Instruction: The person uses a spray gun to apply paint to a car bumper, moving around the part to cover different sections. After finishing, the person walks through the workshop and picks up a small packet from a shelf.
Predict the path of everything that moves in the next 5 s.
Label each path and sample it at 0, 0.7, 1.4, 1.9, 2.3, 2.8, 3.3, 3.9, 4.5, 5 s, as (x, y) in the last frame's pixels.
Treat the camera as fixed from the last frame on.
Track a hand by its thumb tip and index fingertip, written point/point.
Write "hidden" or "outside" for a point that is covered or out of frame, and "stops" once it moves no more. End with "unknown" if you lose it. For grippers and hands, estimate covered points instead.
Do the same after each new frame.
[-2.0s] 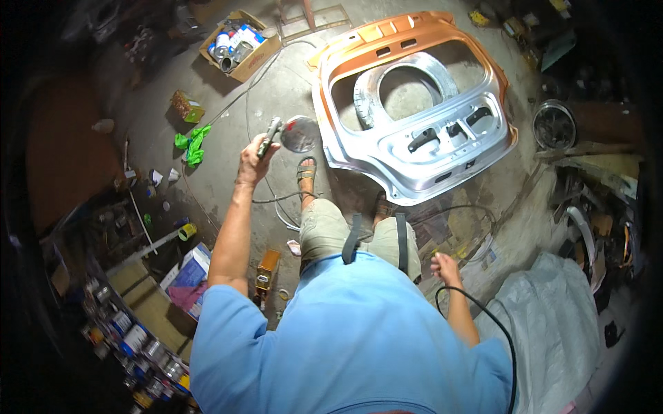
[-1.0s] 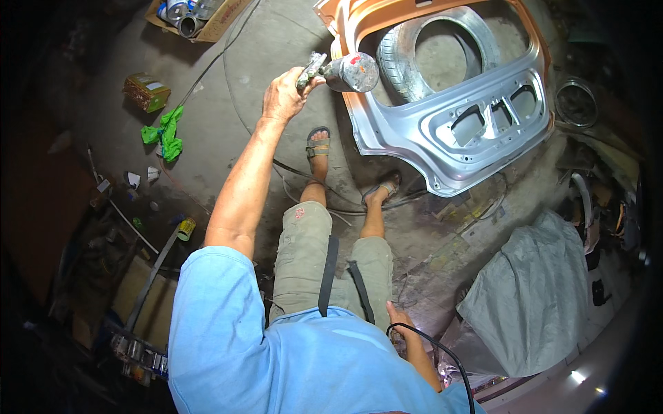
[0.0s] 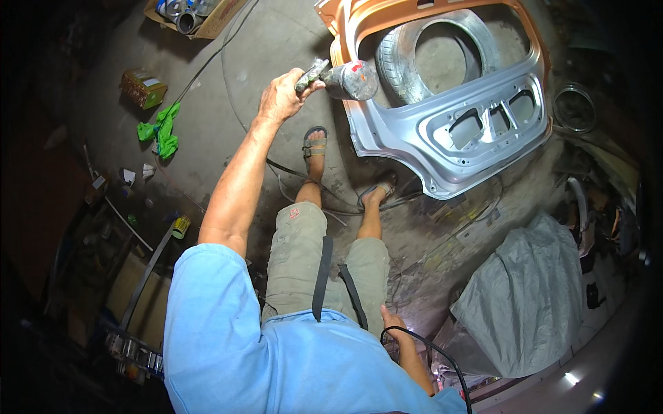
spray gun with metal paint cup: (335, 80) (338, 40) (316, 35) outside outside outside outside outside outside outside
left hand: (323, 85)/(301, 81) (327, 48)/(300, 42) (306, 45)/(290, 38) outside outside outside outside outside outside outside
right hand: (382, 305)/(385, 319) (380, 303)/(383, 319) (382, 290)/(377, 303) (374, 211)/(372, 210) (265, 142)/(275, 140) (169, 79)/(184, 82) (198, 54)/(206, 59) (182, 74)/(186, 86) (202, 53)/(206, 61) (190, 79)/(198, 79)

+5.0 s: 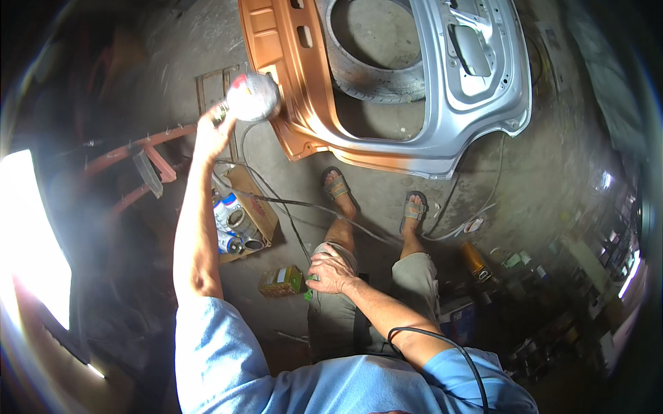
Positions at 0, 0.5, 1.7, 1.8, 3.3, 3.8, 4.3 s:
spray gun with metal paint cup: (245, 99) (325, 247) (399, 242) (389, 236) (276, 197) (331, 232) hidden
left hand: (237, 112)/(233, 115) (318, 253)/(305, 246) (394, 244)/(380, 236) (385, 241)/(370, 233) (299, 218)/(279, 223) (379, 251)/(366, 239) (490, 209)/(473, 203)
right hand: (310, 285)/(313, 276) (434, 276)/(439, 249) (429, 305)/(445, 276) (429, 304)/(445, 275) (405, 318)/(425, 296) (445, 291)/(449, 275) (470, 310)/(465, 308)

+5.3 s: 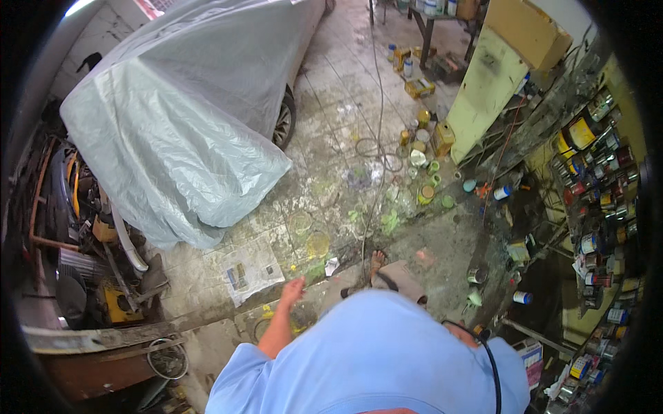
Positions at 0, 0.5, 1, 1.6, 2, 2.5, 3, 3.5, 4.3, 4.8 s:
left hand: (304, 278)/(304, 283) (303, 211)/(300, 222) (304, 43)/(305, 48) (326, 20)/(325, 24) (337, 9)/(336, 12) outside/(330, 3) outside outside outside outside
right hand: (443, 329)/(445, 327) (425, 165)/(426, 173) (400, 143)/(404, 149) (349, 16)/(351, 18) (377, 36)/(377, 39) outside outside outside outside outside

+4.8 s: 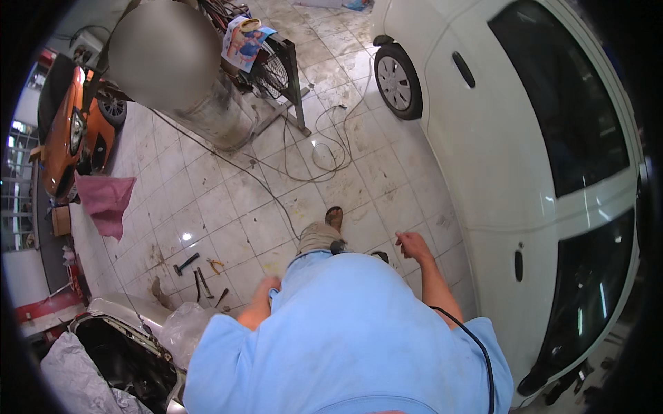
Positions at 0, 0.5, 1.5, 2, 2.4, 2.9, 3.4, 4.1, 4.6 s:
left hand: (286, 273)/(280, 271) (300, 122)/(298, 128) (285, 41)/(285, 46) (310, 33)/(311, 37) (247, 17)/(249, 21) (190, 4)/(190, 8) (187, 28)/(187, 32) (137, 19)/(138, 21) (146, 27)/(146, 29)
right hand: (396, 236)/(398, 244) (413, 134)/(414, 141) outside/(359, 3) outside outside outside outside outside outside

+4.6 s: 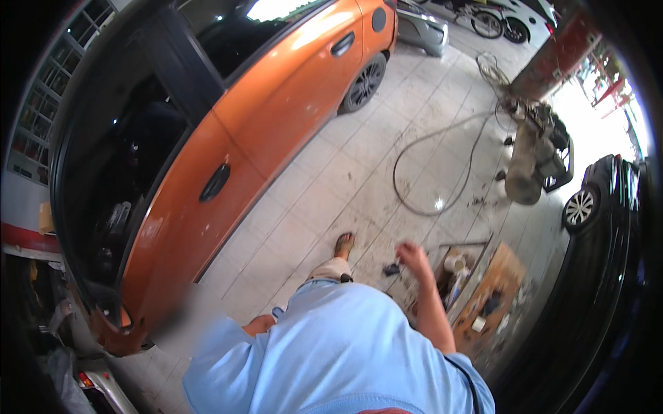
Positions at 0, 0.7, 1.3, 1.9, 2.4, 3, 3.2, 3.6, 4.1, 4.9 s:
left hand: (282, 316)/(278, 316) (389, 119)/(384, 119) (427, 56)/(424, 58) (418, 80)/(415, 84) (397, 25)/(393, 28) (361, 9)/(358, 12) outside/(331, 3) outside/(297, 3) outside outside
right hand: (397, 250)/(396, 254) (467, 184)/(467, 193) outside (454, 2)/outside (451, 40)/(451, 44) (399, 5)/(400, 8) outside outside outside outside

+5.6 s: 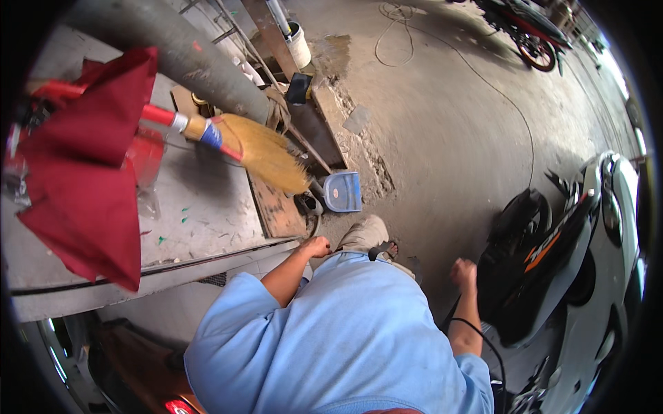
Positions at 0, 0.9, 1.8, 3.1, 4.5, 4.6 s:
colorful printed open cardboard box: hidden (212, 90) (207, 95) (170, 60) (196, 75) (199, 63)
blue and white plastic packet: hidden hidden hidden hidden (221, 59) (237, 55)
left hand: (331, 252)/(329, 249) (278, 67)/(264, 66) (245, 94)/(239, 96) (176, 72)/(167, 71) (217, 69)/(206, 79) (235, 54)/(228, 70)
right hand: (455, 261)/(454, 267) (460, 101)/(459, 104) (291, 51)/(284, 55) (239, 132)/(229, 143) (227, 46)/(224, 56) (235, 46)/(234, 56)

